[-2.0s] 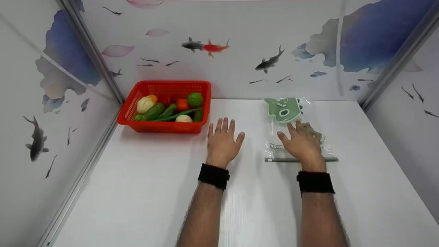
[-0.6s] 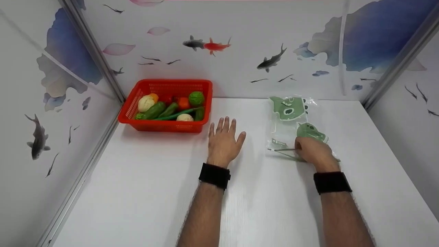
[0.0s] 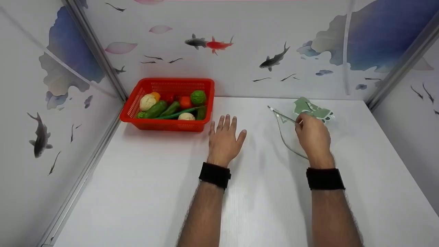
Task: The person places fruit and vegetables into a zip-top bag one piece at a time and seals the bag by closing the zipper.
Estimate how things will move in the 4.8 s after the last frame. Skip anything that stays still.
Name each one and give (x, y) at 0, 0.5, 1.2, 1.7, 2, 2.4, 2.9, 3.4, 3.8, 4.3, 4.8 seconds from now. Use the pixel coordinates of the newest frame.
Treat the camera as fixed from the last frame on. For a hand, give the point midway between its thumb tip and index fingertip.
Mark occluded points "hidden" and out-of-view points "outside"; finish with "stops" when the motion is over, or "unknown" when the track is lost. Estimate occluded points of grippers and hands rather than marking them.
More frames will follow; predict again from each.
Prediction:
clear zip-top bag with green print: (302, 126) (317, 127) (325, 127) (323, 127) (323, 127) (324, 127) (324, 128) (323, 128) (322, 127) (317, 127) (314, 127)
red plastic basket: (169, 105) (169, 105) (169, 104) (179, 112) (193, 121) (198, 124) stops
plump green gourd: (157, 109) (157, 109) (157, 109) (157, 109) (157, 109) (157, 109) (170, 112) (182, 114) (192, 116) (211, 116) (215, 119)
left hand: (242, 125) (239, 121) (210, 121) (224, 131) (239, 143) (242, 137) (201, 125) (193, 128) (201, 117) (211, 111) (226, 125)
right hand: (300, 125) (312, 118) (318, 117) (319, 117) (319, 117) (319, 117) (318, 119) (316, 118) (313, 118) (305, 117) (303, 119)

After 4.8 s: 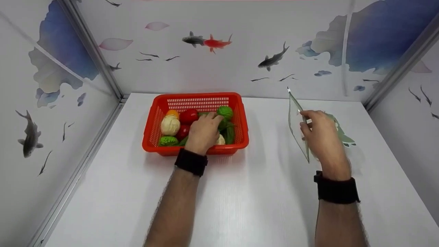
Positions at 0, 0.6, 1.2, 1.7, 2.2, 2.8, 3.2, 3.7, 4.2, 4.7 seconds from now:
clear zip-top bag with green print: (314, 129) (314, 129) (315, 129) (314, 129) (310, 130) (296, 130) (288, 132) (288, 141) (288, 134) (288, 133)
plump green gourd: (215, 121) hidden hidden (234, 112) (254, 112) (257, 115) (248, 115) (242, 116) (246, 120) (270, 144)
left hand: (224, 125) (221, 129) (225, 125) (239, 109) (248, 107) (266, 117) (261, 119) (260, 122) (267, 126) (269, 125)
right hand: (303, 120) (300, 121) (302, 120) (300, 120) (295, 121) (287, 122) (296, 119) (293, 126) (293, 122) (298, 118)

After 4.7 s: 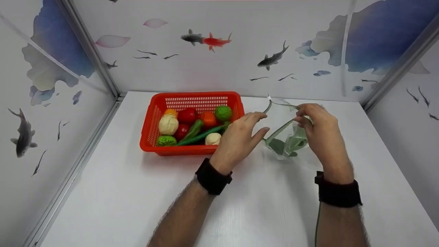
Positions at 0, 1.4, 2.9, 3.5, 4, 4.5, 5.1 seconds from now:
plump green gourd: (280, 147) (306, 156) (305, 157) (306, 156) (306, 154) (308, 152) (310, 153)
cream-white cabbage: (168, 125) hidden (223, 104) (254, 115) (267, 123) (283, 144) (291, 148)
left hand: (269, 125) (179, 124) (231, 110) (258, 121) (271, 129) (274, 134) (247, 131)

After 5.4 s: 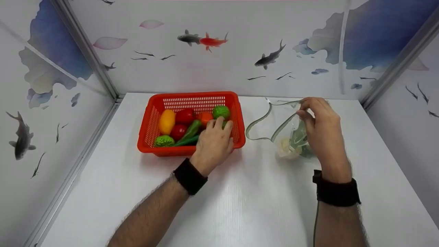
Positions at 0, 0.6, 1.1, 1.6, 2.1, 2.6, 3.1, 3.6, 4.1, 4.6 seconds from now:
small white pumpkin with stem: hidden hidden hidden hidden (225, 116) (241, 112) (258, 112) (269, 118) (273, 143) (277, 144)
left hand: (234, 131) (227, 138) (229, 140) (229, 135) (234, 122) (250, 118) (265, 120) (273, 128) (273, 130) (260, 127)

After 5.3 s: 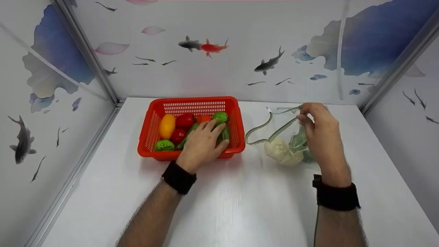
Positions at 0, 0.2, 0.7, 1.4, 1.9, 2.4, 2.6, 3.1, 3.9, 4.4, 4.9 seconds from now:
green pepper with stem: (189, 134) (189, 134) (189, 134) (195, 130) (196, 128) (196, 122) (198, 120) (200, 114) (211, 110) (222, 110) (234, 112)
left hand: (229, 134) (221, 133) (208, 137) (207, 138) (206, 136) (206, 131) (206, 128) (209, 118) (218, 110) (229, 110) (241, 113)

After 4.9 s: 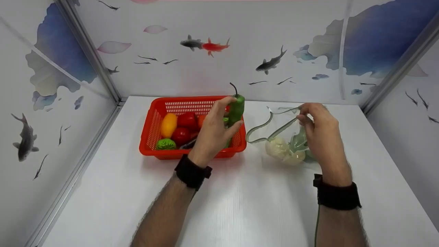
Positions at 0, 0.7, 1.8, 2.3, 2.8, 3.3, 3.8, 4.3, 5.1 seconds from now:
green pepper with stem: (235, 111) (253, 117) (283, 130) (283, 143) (284, 147) stops
left hand: (242, 113) (257, 118) (281, 128) (280, 125) (265, 118) (248, 118) (235, 131) (229, 136) (227, 135)

